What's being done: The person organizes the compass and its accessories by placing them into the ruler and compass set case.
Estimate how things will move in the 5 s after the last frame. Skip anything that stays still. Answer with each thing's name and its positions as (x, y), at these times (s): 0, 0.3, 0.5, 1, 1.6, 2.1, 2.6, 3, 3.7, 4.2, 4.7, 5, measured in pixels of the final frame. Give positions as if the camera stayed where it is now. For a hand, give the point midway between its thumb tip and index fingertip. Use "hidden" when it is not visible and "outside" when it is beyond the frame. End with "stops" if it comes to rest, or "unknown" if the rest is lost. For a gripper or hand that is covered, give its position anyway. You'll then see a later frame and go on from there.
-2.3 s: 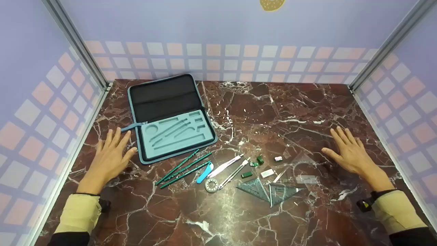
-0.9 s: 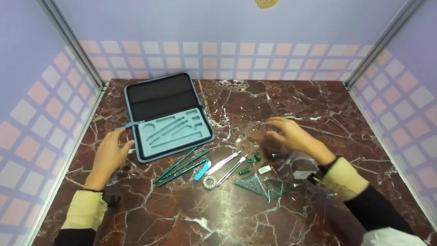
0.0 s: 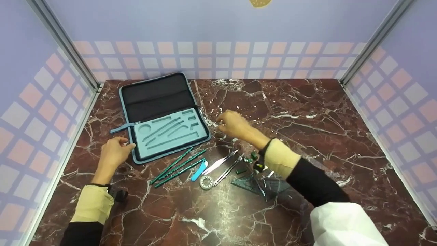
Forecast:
blue zippered compass set case: (163, 117) (163, 117) (163, 117) (163, 117) (165, 116) (173, 115) (185, 112) (195, 111) (210, 111) (220, 110) (228, 110) (229, 109)
left hand: (129, 140) (129, 141) (130, 142) (132, 142) (134, 141) (141, 138) (154, 133) (165, 130) (181, 127) (190, 125) (196, 124) (199, 124)
right hand: (214, 123) (207, 126) (206, 126) (207, 130) (209, 130) (215, 130) (226, 128) (236, 129) (250, 132) (257, 133) (264, 134) (267, 134)

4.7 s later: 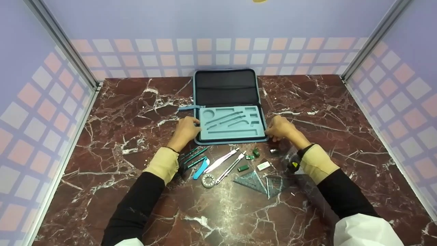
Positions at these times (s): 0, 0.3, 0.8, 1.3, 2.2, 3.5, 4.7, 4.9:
right hand: (266, 131) (268, 131) (269, 130) (268, 131) (271, 130) (252, 149) (253, 150) (255, 146)

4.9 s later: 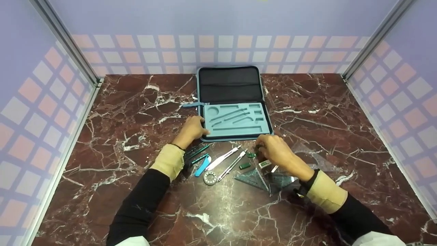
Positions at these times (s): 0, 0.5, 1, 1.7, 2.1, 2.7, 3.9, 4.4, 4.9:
small green compass attachment: (258, 148) (264, 137) (270, 130) (265, 114) (262, 112) (258, 119) stops
right hand: (257, 144) (262, 135) (265, 131) (262, 110) (260, 109) (256, 112) stops

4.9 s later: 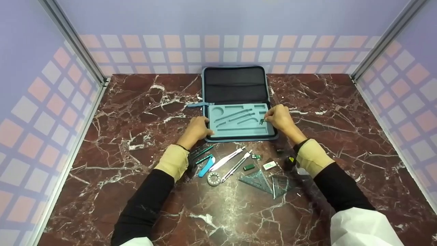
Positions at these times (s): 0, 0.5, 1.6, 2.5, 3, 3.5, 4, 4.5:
white eraser: (269, 165) (269, 165) (269, 165) (269, 165) (269, 165) (271, 161) (276, 147) (280, 126)
right hand: (263, 116) (264, 115) (265, 144) (268, 163) (268, 163) (270, 160) (274, 147) (278, 127)

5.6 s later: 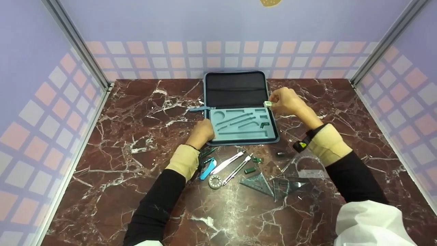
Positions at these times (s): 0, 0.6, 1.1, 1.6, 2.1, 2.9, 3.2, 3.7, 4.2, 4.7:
white eraser: (269, 104) (262, 106) (260, 109) stops
right hand: (269, 104) (261, 105) (263, 108) (261, 107) (259, 107) (260, 109) (264, 113) (275, 132) (274, 150) (271, 150)

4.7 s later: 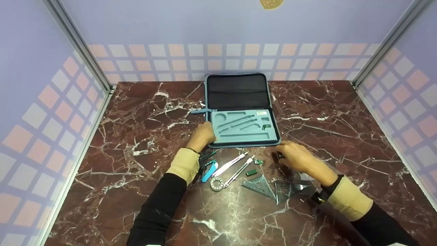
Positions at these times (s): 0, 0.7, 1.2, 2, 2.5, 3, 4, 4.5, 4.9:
green pencil sharpener: (281, 155) (283, 156) (282, 154) (284, 129) (282, 119) (277, 112) (270, 113) (266, 117) (265, 118)
right hand: (273, 152) (280, 155) (279, 154) (282, 128) (279, 118) (275, 111) (268, 110) (266, 114) (265, 115)

